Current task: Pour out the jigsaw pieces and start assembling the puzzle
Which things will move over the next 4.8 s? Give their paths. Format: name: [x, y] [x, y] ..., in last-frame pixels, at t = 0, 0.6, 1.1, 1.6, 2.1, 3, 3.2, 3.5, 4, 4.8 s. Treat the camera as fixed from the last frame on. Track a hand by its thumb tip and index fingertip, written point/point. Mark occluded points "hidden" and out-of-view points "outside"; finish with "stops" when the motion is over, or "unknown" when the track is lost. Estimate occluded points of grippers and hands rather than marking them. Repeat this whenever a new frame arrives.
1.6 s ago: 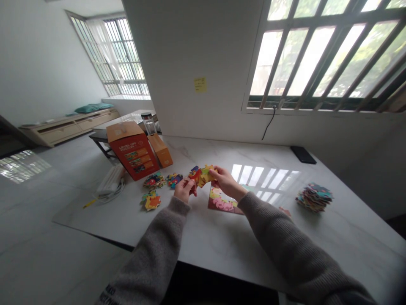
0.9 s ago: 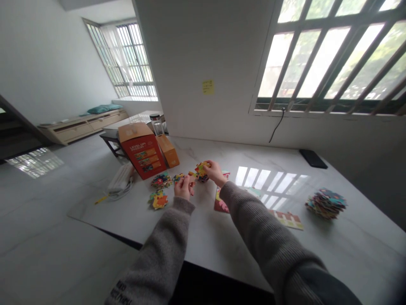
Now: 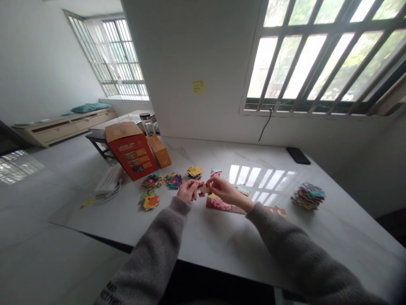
reddish-brown jigsaw piece: [204, 190] [226, 192] [227, 192] [227, 192] [227, 192] [227, 192] [227, 192] [227, 192] [233, 189] [234, 188]
pale green jigsaw piece: [243, 190] [243, 190] [243, 190] [246, 186] [248, 182] hidden hidden hidden hidden [261, 189]
left hand: [199, 182]/[199, 185] [209, 195]/[213, 194] [214, 200]/[218, 199] [214, 200]/[217, 199] [212, 199]/[216, 198] [211, 199]/[215, 198] [211, 199]/[215, 198] [211, 198]/[215, 197] [212, 202]/[215, 200] [150, 198]/[139, 191]
right hand: [211, 188]/[208, 186] [233, 193]/[230, 190] [246, 186]/[241, 182] [249, 190]/[251, 185] [253, 183]/[250, 180] [255, 186]/[251, 181] [249, 189]/[241, 182] [245, 188]/[238, 183] [240, 193]/[233, 195] [242, 194]/[234, 194]

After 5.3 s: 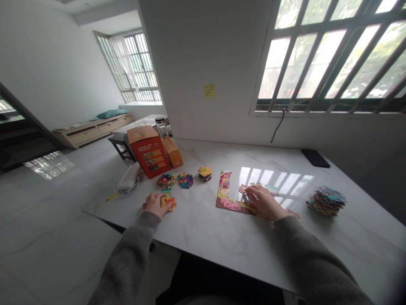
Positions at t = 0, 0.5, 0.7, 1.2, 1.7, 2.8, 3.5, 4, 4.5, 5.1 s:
orange and green stack of jigsaw pieces: [167, 202] [206, 190] [220, 189] [229, 190] [230, 194] [186, 165] [191, 170] stops
blue and purple stack of jigsaw pieces: [185, 180] [185, 180] [185, 180] [185, 180] [185, 180] [185, 180] [185, 180] [186, 181] [188, 181] [231, 194]
left hand: [170, 202]/[166, 196] [210, 189]/[204, 185] [228, 192]/[223, 186] [225, 190]/[229, 189] [226, 187]/[227, 189] [186, 163]/[184, 159] [189, 176]/[184, 169] [187, 186]/[183, 178] [190, 186]/[189, 179] [235, 196]/[235, 189]
right hand: [250, 194]/[245, 195] [239, 191]/[233, 189] [236, 190]/[231, 187] [239, 187]/[241, 191] [239, 189]/[239, 184] [239, 192]/[236, 187] [240, 192]/[236, 187] [242, 190]/[238, 186] [241, 190]/[237, 186] [236, 192]/[238, 190]

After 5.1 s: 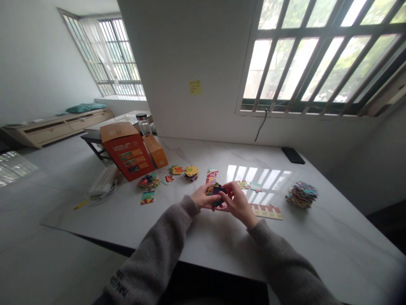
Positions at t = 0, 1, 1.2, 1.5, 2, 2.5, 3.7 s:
blue and purple stack of jigsaw pieces: [216, 194] [217, 187] [217, 188] [220, 187] [223, 187] [223, 192] [212, 186]
left hand: [221, 196]/[220, 188] [213, 184]/[213, 182] [215, 186]/[211, 183] [212, 183]/[211, 182] [213, 189]/[216, 183] [216, 190]/[218, 184] [169, 178]/[165, 182]
right hand: [221, 192]/[223, 189] [230, 186]/[230, 181] [226, 190]/[225, 187] [229, 187]/[229, 188] [234, 184]/[234, 184] [228, 188]/[228, 188] [214, 184]/[215, 178]

